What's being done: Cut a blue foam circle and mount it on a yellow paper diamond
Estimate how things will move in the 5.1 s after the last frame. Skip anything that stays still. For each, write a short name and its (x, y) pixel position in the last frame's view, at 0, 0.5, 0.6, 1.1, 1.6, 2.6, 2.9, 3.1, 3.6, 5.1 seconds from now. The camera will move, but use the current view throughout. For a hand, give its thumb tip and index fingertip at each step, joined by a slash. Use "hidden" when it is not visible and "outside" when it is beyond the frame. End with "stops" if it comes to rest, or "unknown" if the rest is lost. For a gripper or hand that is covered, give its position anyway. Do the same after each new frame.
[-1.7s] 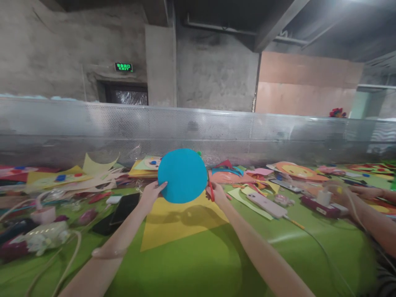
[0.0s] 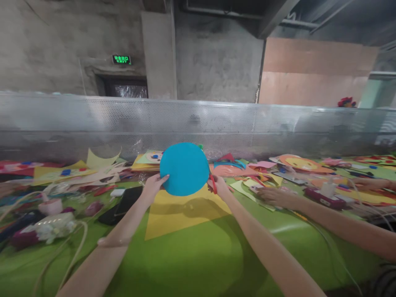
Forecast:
blue foam circle: (184, 169) (184, 169) (184, 168) (184, 168) (168, 157) (168, 155) (170, 156) (166, 154) (168, 154) (176, 184)
red-handled scissors: (212, 180) (213, 180) (213, 180) (212, 179) (217, 174) (224, 171) (222, 171) (219, 172) (209, 179) (217, 184)
left hand: (170, 175)/(170, 174) (170, 175)/(170, 173) (170, 175)/(170, 173) (169, 174)/(169, 172) (157, 170)/(158, 168) (162, 173)/(159, 172) (164, 174)/(163, 169) (161, 173)/(159, 169) (162, 174)/(160, 170) (165, 191)/(163, 188)
right hand: (207, 182)/(208, 182) (207, 182)/(208, 183) (207, 182)/(208, 184) (206, 182)/(208, 183) (210, 175)/(212, 178) (222, 169)/(222, 174) (217, 171)/(220, 173) (213, 175)/(217, 174) (205, 188)/(210, 182) (217, 190)/(216, 188)

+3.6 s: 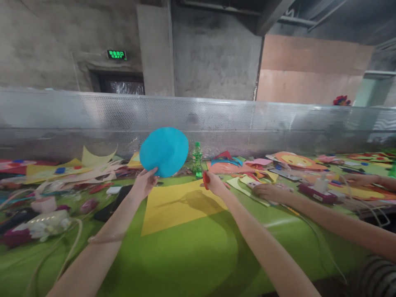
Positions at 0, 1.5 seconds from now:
blue foam circle: (164, 152) (172, 182)
red-handled scissors: (205, 177) (214, 181)
left hand: (158, 171)/(155, 168) (161, 188)/(159, 186)
right hand: (201, 185)/(206, 180) (213, 187)/(212, 185)

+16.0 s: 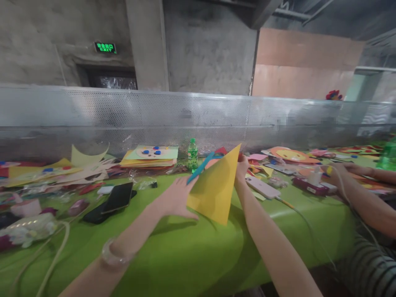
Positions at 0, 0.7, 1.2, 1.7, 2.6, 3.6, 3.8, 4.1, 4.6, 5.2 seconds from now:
blue foam circle: (201, 167) (214, 161) (171, 176) (168, 178) (162, 209) (163, 202) (163, 205) (158, 217) (165, 183) (171, 207)
yellow paper sheet: (217, 187) (203, 170) (195, 159) (194, 165) (199, 172) (196, 166) (197, 168) (200, 166) (204, 168) (188, 157)
red-handled scissors: (240, 157) (232, 156) (227, 156) (218, 162) (220, 177) (219, 171) (224, 174) (231, 181) (224, 183) (243, 191)
left hand: (197, 218)/(198, 176) (196, 192)/(206, 185) (168, 172)/(170, 170) (173, 176)/(173, 175) (183, 186)/(181, 192) (179, 182)/(180, 183) (180, 187)/(180, 190) (178, 191)/(178, 192) (181, 188)/(176, 194) (168, 192)/(172, 183)

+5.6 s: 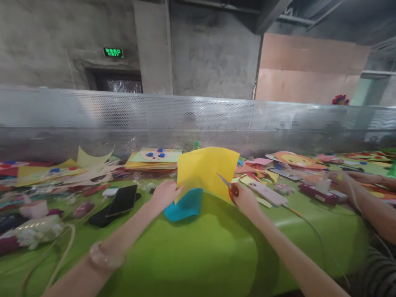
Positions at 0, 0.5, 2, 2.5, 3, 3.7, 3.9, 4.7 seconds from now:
blue foam circle: (185, 205) (187, 201) (172, 167) (174, 167) (173, 167) (159, 165) (159, 168) (185, 214)
yellow paper sheet: (207, 171) (208, 171) (252, 199) (247, 198) stops
red-handled scissors: (230, 187) (226, 184) (291, 225) (242, 195) (171, 294) (158, 208) (155, 275) (246, 212)
left hand: (183, 187)/(181, 189) (180, 188)/(177, 190) (170, 183)/(163, 167) (170, 182)/(164, 167) (170, 182)/(165, 167) (146, 173)/(148, 167) (144, 174)/(147, 169) (168, 193)/(170, 195)
right hand: (232, 191)/(232, 191) (228, 189)/(228, 188) (288, 235)/(288, 233) (242, 199)/(240, 196) (185, 286)/(175, 288) (166, 215)/(161, 211) (165, 279)/(151, 280) (250, 217)/(250, 218)

